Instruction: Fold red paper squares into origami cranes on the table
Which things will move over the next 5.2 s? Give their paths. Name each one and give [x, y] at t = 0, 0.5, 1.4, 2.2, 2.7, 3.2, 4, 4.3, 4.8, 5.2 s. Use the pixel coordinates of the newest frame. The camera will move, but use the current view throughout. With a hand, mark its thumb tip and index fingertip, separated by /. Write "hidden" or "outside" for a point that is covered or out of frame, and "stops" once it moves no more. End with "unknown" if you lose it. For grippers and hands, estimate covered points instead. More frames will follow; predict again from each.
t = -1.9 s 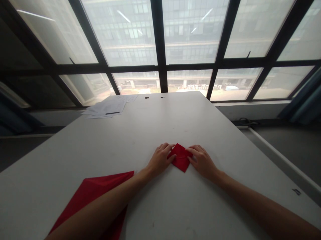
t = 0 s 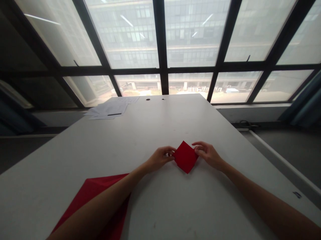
left hand: [176, 158]/[177, 153] [177, 164]/[178, 158] [177, 160]/[178, 159] [178, 161]/[181, 163] [178, 160]/[181, 154] [183, 164]/[181, 160] [180, 160]/[178, 164] [180, 161]/[178, 164] [180, 161]/[179, 163] [181, 165]/[179, 166]
right hand: [195, 150]/[192, 146] [194, 150]/[191, 146] [196, 155]/[191, 149] [192, 156]/[189, 157] [192, 156]/[189, 157] [192, 154]/[189, 154] [191, 157]/[190, 152] [189, 158]/[189, 150] [184, 169]/[184, 164] [187, 163]/[185, 164]

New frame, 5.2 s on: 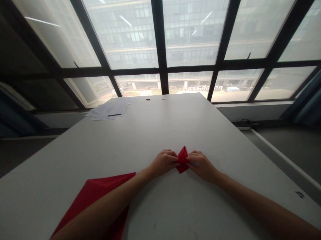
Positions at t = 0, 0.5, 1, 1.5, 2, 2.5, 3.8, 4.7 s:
small folded red paper: [183, 160] [182, 166] [182, 166] [182, 169] [182, 169] [182, 168] [186, 161] [181, 159]
left hand: [182, 165]/[180, 166] [181, 173]/[184, 164] [184, 179]/[185, 152] [178, 160]/[182, 150] [177, 159]/[180, 149] [176, 157]/[178, 146] [179, 162]/[186, 159] [176, 158]/[178, 151]
right hand: [187, 163]/[185, 164] [184, 173]/[183, 168] [186, 170]/[180, 156] [188, 170]/[179, 158] [187, 182]/[175, 162] [188, 191]/[176, 162] [192, 156]/[189, 155] [190, 158]/[189, 158]

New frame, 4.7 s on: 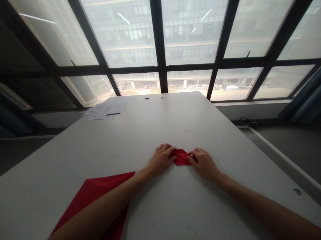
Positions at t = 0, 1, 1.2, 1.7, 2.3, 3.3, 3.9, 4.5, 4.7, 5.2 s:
left hand: [175, 157]/[177, 149] [175, 154]/[175, 153] [176, 155]/[177, 154] [181, 165]/[186, 160] [179, 165]/[184, 159] [176, 162]/[181, 152] [176, 158]/[180, 150] [175, 155]/[177, 156] [174, 155]/[176, 154] [171, 153]/[175, 153]
right hand: [189, 157]/[189, 157] [191, 154]/[187, 157] [193, 153]/[188, 156] [188, 157]/[187, 156] [187, 159]/[184, 156] [185, 158]/[181, 154] [187, 159]/[182, 155] [191, 155]/[190, 156] [193, 154]/[190, 156] [192, 156]/[186, 155]

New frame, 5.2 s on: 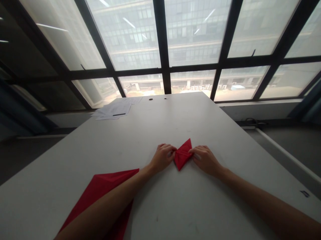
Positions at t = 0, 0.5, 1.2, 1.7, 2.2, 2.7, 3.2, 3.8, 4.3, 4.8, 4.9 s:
small folded red paper: [184, 155] [184, 156] [184, 153] [184, 153] [184, 154] [184, 154] [184, 154] [185, 157] [185, 158] [184, 161] [184, 162]
left hand: [174, 152]/[178, 152] [176, 154]/[179, 154] [181, 166]/[183, 154] [181, 162]/[183, 155] [180, 161]/[184, 157] [178, 158]/[181, 158] [177, 154]/[180, 153] [177, 155]/[180, 156] [177, 156]/[180, 158] [178, 152]/[178, 156] [178, 152]/[177, 157]
right hand: [195, 156]/[189, 154] [191, 159]/[192, 163] [190, 158]/[187, 156] [188, 163]/[187, 156] [188, 165]/[186, 157] [189, 166]/[187, 157] [191, 157]/[189, 156] [194, 154]/[192, 155] [194, 155]/[193, 157] [192, 153]/[186, 154] [193, 154]/[186, 153]

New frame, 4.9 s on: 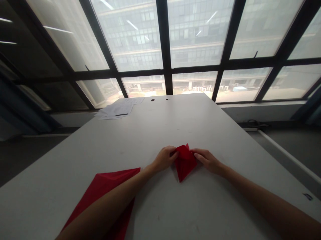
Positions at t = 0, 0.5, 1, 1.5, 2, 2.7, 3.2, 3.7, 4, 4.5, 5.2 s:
left hand: [179, 152]/[178, 157] [181, 155]/[181, 159] [182, 161]/[183, 147] [182, 160]/[186, 154] [184, 164]/[187, 149] [184, 165]/[187, 148] [185, 169]/[186, 148] [182, 161]/[186, 149] [183, 161]/[184, 147] [183, 162]/[189, 152] [180, 155]/[183, 143]
right hand: [194, 154]/[187, 154] [189, 163]/[188, 160] [189, 157]/[190, 159] [190, 158]/[189, 155] [189, 162]/[184, 154] [190, 164]/[183, 158] [189, 168]/[182, 161] [190, 167]/[182, 160] [189, 167]/[181, 161] [188, 166]/[184, 166] [188, 166]/[184, 166]

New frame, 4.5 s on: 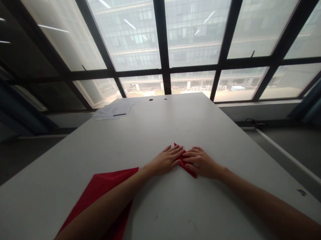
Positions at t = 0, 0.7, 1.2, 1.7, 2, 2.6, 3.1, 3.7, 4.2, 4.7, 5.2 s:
small folded red paper: [184, 160] [183, 158] [183, 156] [183, 156] [183, 156] [184, 156] [184, 153] stops
left hand: [181, 161]/[187, 151] [179, 154]/[181, 143] [182, 165]/[184, 147] [182, 165]/[186, 150] [182, 165]/[185, 148] [182, 162]/[185, 148] [182, 162]/[187, 152] [182, 165]/[186, 150] [172, 149]/[169, 138] [181, 161]/[185, 156] [181, 159]/[182, 157]
right hand: [186, 165]/[182, 165] [186, 165]/[182, 165] [189, 160]/[187, 161] [186, 163]/[182, 161] [187, 160]/[183, 157] [190, 156]/[186, 156] [189, 158]/[185, 155] [189, 158]/[182, 153] [189, 158]/[182, 155] [193, 153]/[188, 151] [189, 156]/[188, 157]

